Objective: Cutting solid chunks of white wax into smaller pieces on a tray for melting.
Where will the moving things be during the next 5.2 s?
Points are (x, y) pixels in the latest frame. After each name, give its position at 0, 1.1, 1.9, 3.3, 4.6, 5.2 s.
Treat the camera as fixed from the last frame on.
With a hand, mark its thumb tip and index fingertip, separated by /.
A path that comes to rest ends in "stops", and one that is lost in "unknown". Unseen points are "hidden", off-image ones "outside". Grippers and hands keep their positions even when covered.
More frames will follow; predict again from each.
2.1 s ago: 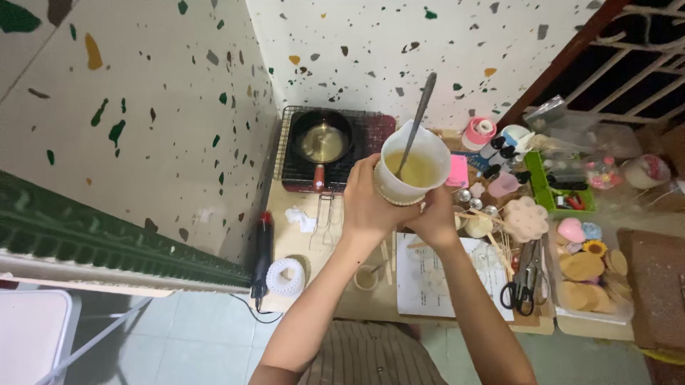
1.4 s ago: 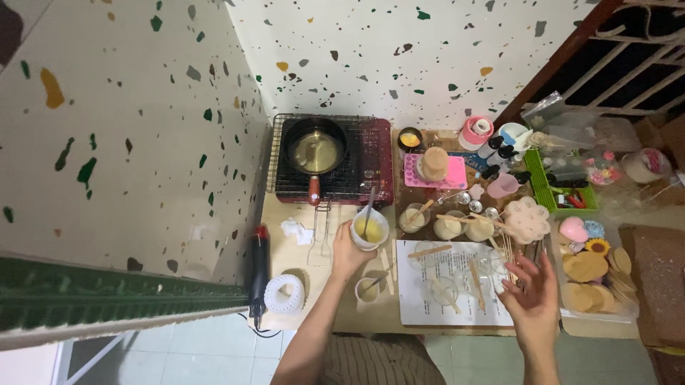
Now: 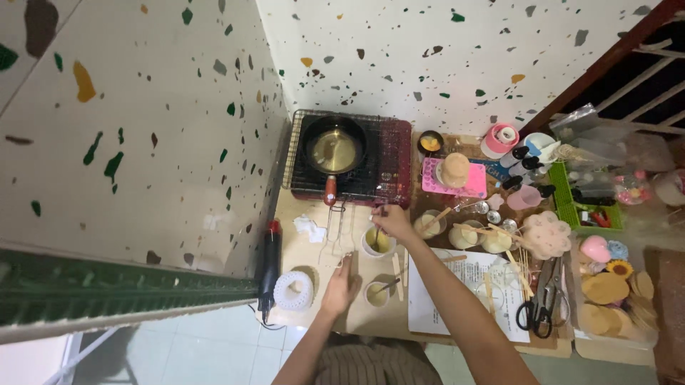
long metal spoon: (379, 222) (402, 242) (358, 166) (402, 224) (360, 161) (356, 170)
left hand: (358, 278)/(349, 253) (327, 317)/(325, 308) (314, 333)/(314, 322) (336, 326)/(337, 313) (330, 313)/(334, 312) (324, 310)/(328, 306)
right hand: (373, 216)/(373, 217) (438, 252)/(433, 249) (385, 161)/(380, 162) (445, 226)/(436, 225) (381, 165)/(376, 163) (387, 166)/(381, 167)

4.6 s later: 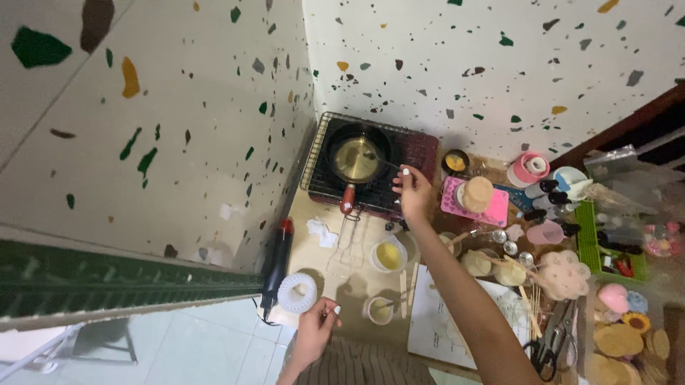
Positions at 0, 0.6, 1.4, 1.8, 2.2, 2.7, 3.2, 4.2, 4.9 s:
long metal spoon: (385, 163) (379, 171) (413, 246) (404, 271) (405, 208) (358, 158) (359, 170) (377, 167) (381, 177)
left hand: (333, 311)/(336, 310) (328, 307)/(332, 304) (342, 314)/(344, 314) (340, 318)/(342, 318) (334, 311)/(336, 311) (321, 301)/(324, 297) (328, 297)/(331, 294) (326, 303)/(329, 299) (329, 304)/(333, 301)
right hand: (406, 170)/(401, 167) (412, 173)/(405, 172) (455, 253)/(445, 252) (422, 301)/(417, 289) (442, 219)/(434, 218) (370, 164)/(370, 160) (376, 173)/(373, 170) (398, 173)/(396, 169) (410, 183)/(405, 180)

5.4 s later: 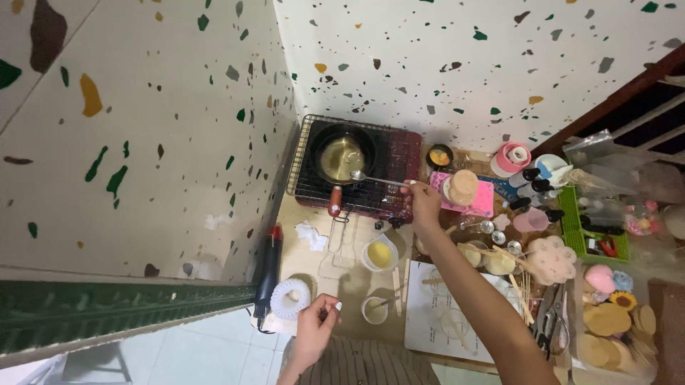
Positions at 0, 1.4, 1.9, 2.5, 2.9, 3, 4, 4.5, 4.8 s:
long metal spoon: (380, 180) (384, 258) (381, 250) (379, 248) (380, 245) (378, 248) (406, 273) (397, 186) (364, 168)
left hand: (334, 309)/(337, 306) (347, 328)/(350, 325) (344, 329)/(347, 326) (343, 331)/(347, 328) (340, 330)/(344, 326) (339, 330)/(343, 325) (327, 318)/(331, 312) (325, 313)/(329, 308) (314, 310)/(317, 304)
right hand: (413, 184)/(406, 181) (384, 267)/(382, 259) (385, 258)/(383, 254) (378, 254)/(376, 249) (378, 255)/(377, 253) (379, 252)/(377, 249) (426, 297)/(421, 285) (430, 196)/(425, 197) (388, 169)/(384, 168)

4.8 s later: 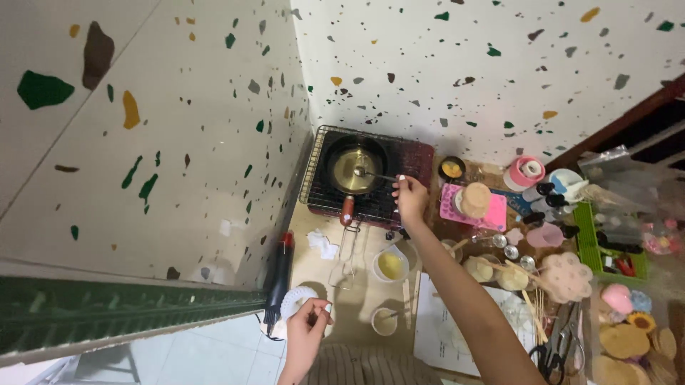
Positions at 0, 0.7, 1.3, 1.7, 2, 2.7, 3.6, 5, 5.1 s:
long metal spoon: (378, 175) (383, 179) (423, 243) (416, 269) (417, 264) (373, 174) (412, 201) (393, 258) (396, 253)
left hand: (325, 312)/(328, 307) (329, 307)/(333, 302) (346, 320)/(350, 315) (346, 325)/(349, 320) (340, 324)/(344, 320) (319, 309)/(323, 304) (338, 314)/(341, 308) (336, 333)/(339, 328) (335, 333)/(339, 328)
right hand: (401, 177)/(397, 176) (416, 180)/(409, 180) (462, 246)/(454, 247) (442, 296)/(438, 287) (449, 270)/(442, 269) (400, 175)/(395, 174) (449, 205)/(442, 204) (393, 264)/(392, 261) (398, 266)/(395, 263)

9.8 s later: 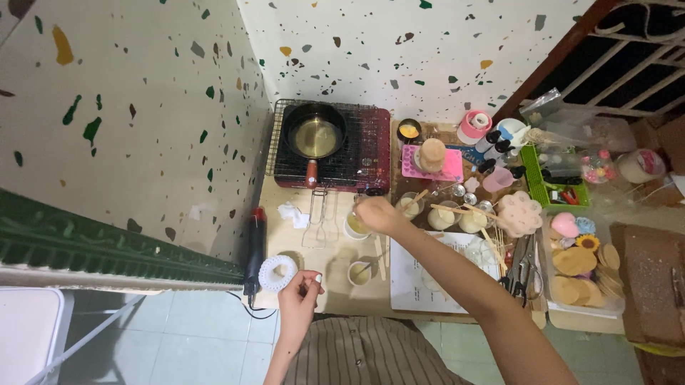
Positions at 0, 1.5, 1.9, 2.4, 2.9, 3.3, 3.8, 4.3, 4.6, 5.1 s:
long metal spoon: (358, 213) (372, 230) (372, 230) (372, 230) (372, 230) (372, 230) (372, 230) (372, 230) (372, 230) hidden
left hand: (316, 281)/(319, 277) (358, 285)/(356, 259) (356, 286)/(356, 259) (354, 287)/(355, 260) (354, 286)/(356, 260) (355, 285)/(356, 259) (359, 284)/(359, 258) (358, 282)/(355, 255) (375, 265)/(376, 258) outside
right hand: (360, 218)/(360, 216) (362, 282)/(361, 279) (361, 276)/(359, 269) (367, 274)/(360, 270) (365, 278)/(362, 277) (365, 278)/(364, 275) (391, 285)/(393, 263) (406, 320)/(406, 306) (462, 364)/(457, 363) outside

